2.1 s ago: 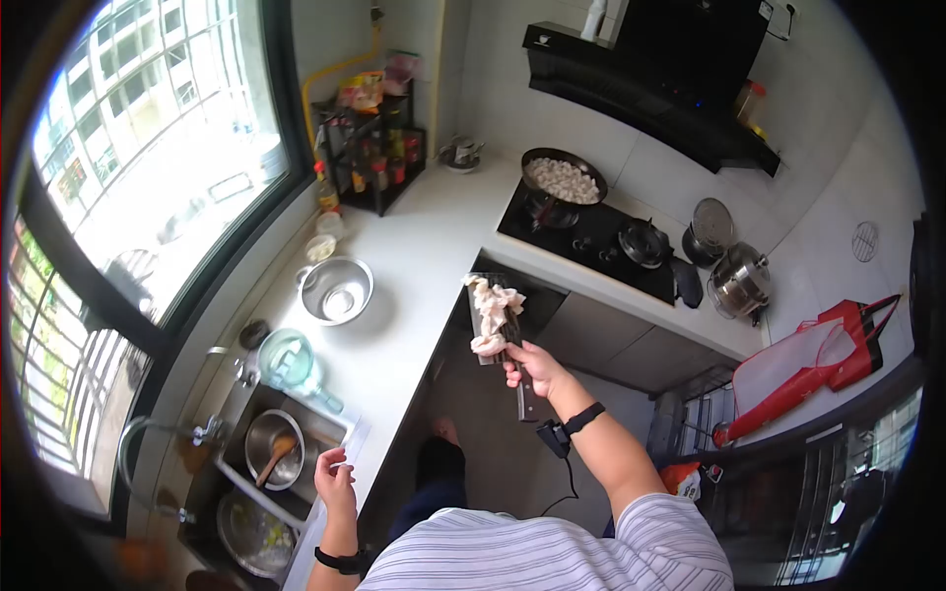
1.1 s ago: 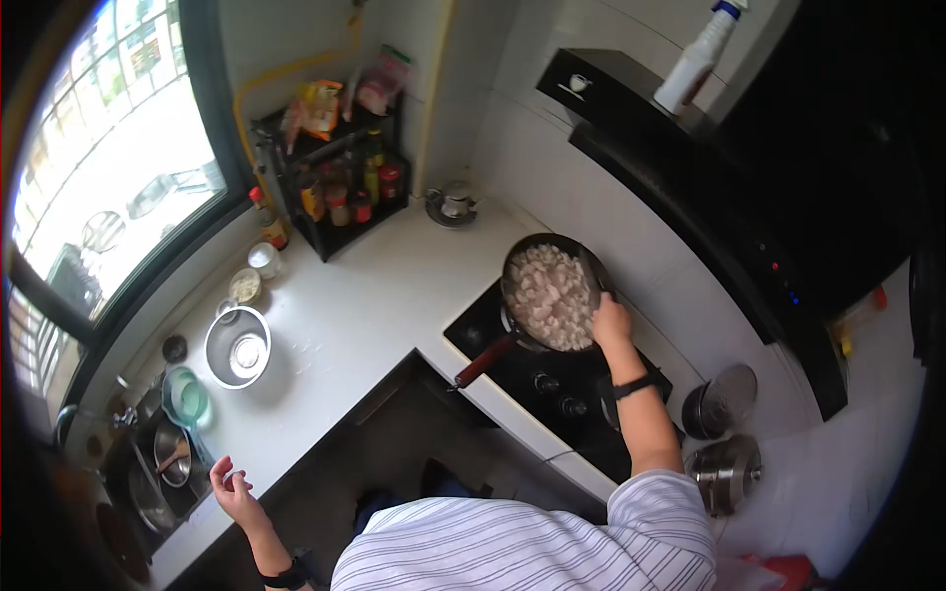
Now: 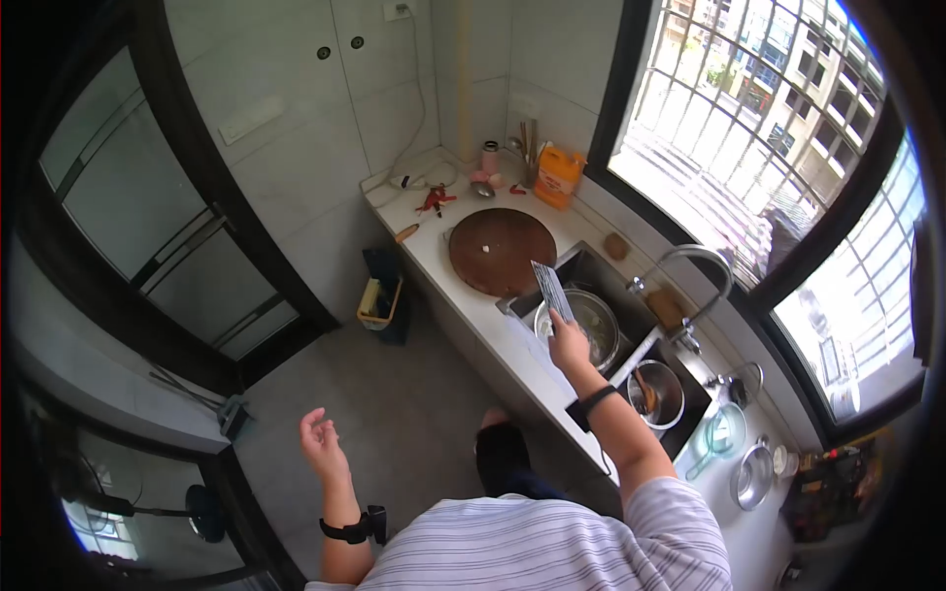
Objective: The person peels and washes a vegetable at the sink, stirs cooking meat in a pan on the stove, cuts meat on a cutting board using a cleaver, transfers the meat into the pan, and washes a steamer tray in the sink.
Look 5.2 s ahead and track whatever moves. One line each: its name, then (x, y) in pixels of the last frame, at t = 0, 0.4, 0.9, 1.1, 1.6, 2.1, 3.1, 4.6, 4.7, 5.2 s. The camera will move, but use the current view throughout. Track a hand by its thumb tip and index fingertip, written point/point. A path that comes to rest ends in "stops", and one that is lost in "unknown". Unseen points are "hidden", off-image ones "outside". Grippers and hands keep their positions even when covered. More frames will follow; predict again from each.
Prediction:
steel cleaver: (553, 295) (523, 241) (523, 240) (523, 240) (523, 240) hidden hidden hidden hidden hidden
steel ladle with wooden handle: (446, 211) (446, 211) (447, 206) (446, 213) (455, 171) (750, 440) hidden hidden hidden hidden
small meat scrap: (486, 248) (486, 248) hidden hidden hidden outside hidden hidden hidden hidden
left hand: (329, 426)/(320, 412) (318, 338)/(311, 323) (411, 245)/(407, 227) (411, 243)/(412, 233) (444, 229)/(437, 224) (654, 488)/(658, 488) unknown
right hand: (553, 338)/(554, 311) (519, 264)/(518, 247) (474, 246)/(475, 246) (482, 256)/(485, 255) (552, 313)/(556, 312) outside unknown

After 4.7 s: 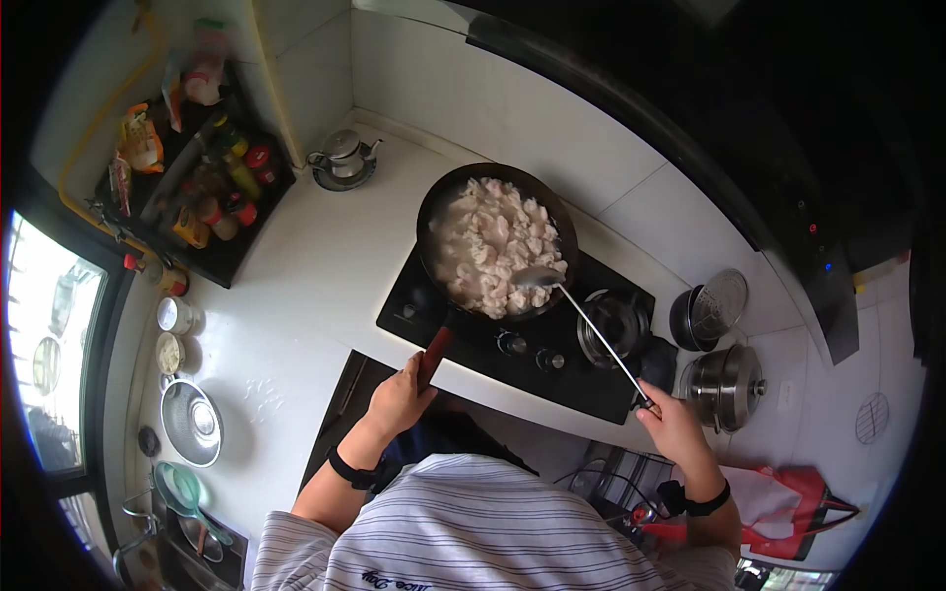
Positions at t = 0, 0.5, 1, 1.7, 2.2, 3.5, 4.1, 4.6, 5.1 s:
steel ladle with wooden handle: (594, 331) (558, 319) (522, 324) (573, 306) (532, 326) (578, 296) (530, 328) (537, 292) (541, 250)
right hand: (640, 412)/(641, 376) (580, 363)/(563, 359) (568, 362)/(535, 362) (595, 392)/(588, 372) (572, 382)/(548, 380) (583, 363)/(587, 339) (566, 340)/(535, 338) (571, 337)/(552, 326) (556, 309)/(558, 273)

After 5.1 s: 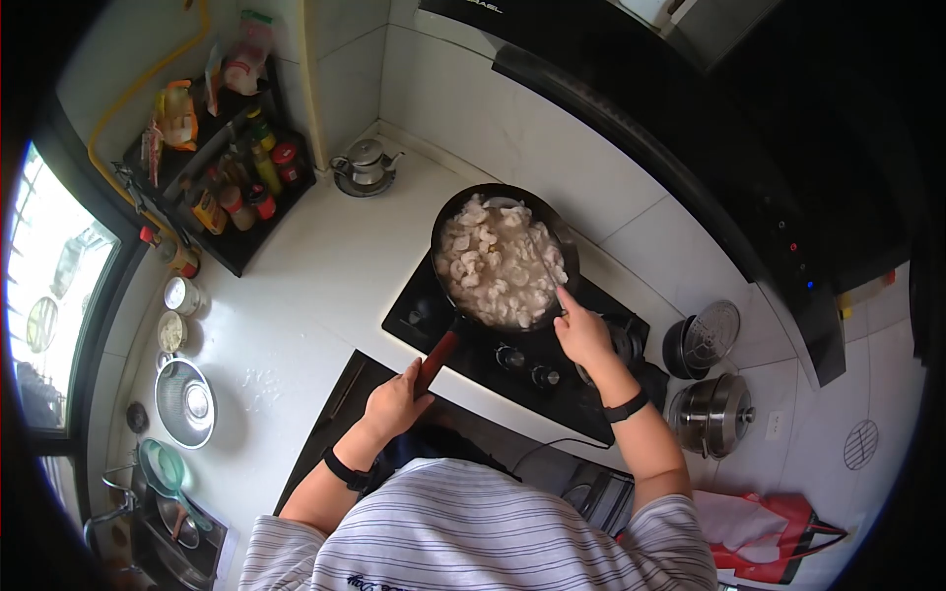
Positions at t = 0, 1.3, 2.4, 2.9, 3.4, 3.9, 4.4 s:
steel ladle with wooden handle: (547, 266) (587, 312) (602, 346) (537, 340) (576, 295) (577, 321) (297, 382)
left hand: (430, 399)/(416, 359) (507, 274)/(508, 263) (444, 271)/(443, 239) (437, 388)/(425, 368) (436, 389)/(424, 367) (323, 449)/(307, 437) (187, 511)/(179, 514)
right hand: (558, 321)/(561, 288) (653, 350)/(631, 323) (647, 424)/(644, 385) (566, 420)/(570, 384) (579, 365)/(589, 334) (584, 376)/(591, 345) (339, 422)/(330, 410)

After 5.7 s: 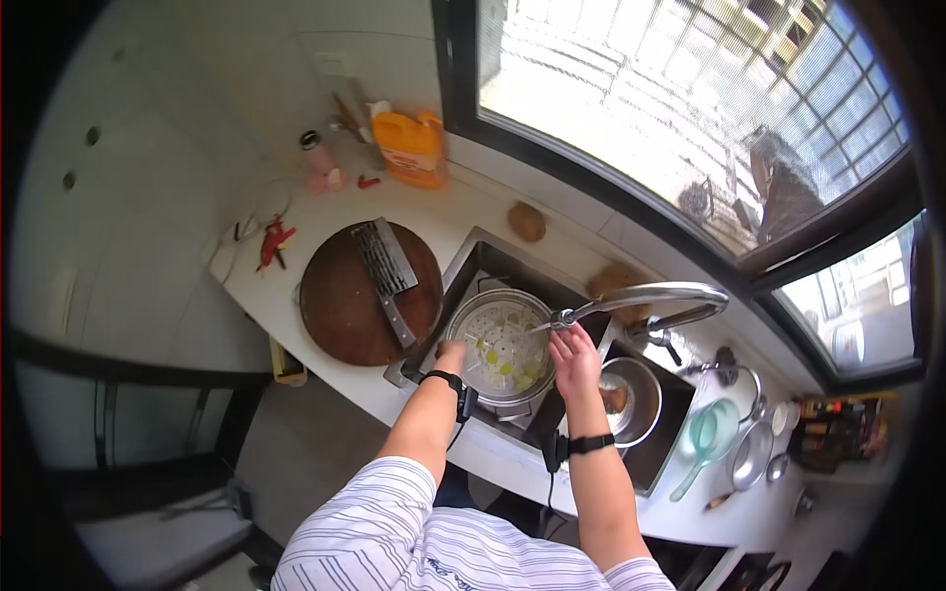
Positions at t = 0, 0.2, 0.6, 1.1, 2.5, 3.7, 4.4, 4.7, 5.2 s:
perforated steel steamer tray: (501, 346) (501, 345) (510, 351) (508, 352) (500, 315) (528, 316) (528, 302) (531, 314) (536, 316)
green vegetable peels: (500, 359) (500, 359) (502, 365) (513, 375) (489, 343) (560, 357) stops
left hand: (460, 343)/(452, 347) (457, 350)/(454, 353) (470, 367)/(462, 348) (452, 373)/(440, 334) (443, 361)/(431, 299) (455, 364)/(445, 304) (452, 362)/(442, 299) (454, 365)/(452, 311) (460, 362)/(462, 307)
right hand: (571, 336)/(572, 322) (556, 328)/(560, 310) (534, 348)/(545, 335) (460, 336)/(464, 328) (506, 357)/(512, 332) (486, 352)/(484, 339) (503, 343)/(507, 323) (502, 351)/(500, 337) (493, 359)/(491, 345)

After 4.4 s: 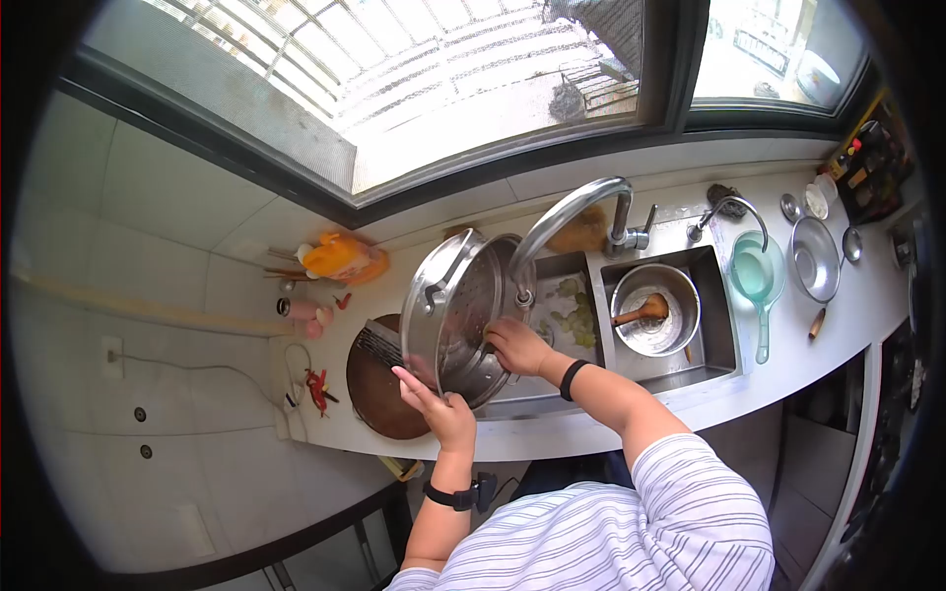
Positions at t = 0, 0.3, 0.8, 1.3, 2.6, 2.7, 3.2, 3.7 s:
perforated steel steamer tray: (464, 319) (475, 325) (478, 324) (486, 328) (532, 339) (535, 331) (536, 339) hidden
left hand: (445, 398)/(394, 367) (450, 399)/(406, 370) (452, 394)/(410, 363) (457, 396)/(414, 364) (494, 371)/(494, 362) (486, 373)/(492, 369) (529, 289)/(531, 284) (550, 328)/(535, 320)
right hand: (497, 350)/(487, 333) (502, 355)/(493, 346) (504, 364)/(495, 355) (499, 371)/(492, 359) (654, 384)/(655, 369) (655, 393)/(656, 378) (727, 460)/(731, 453) (786, 541)/(789, 539)

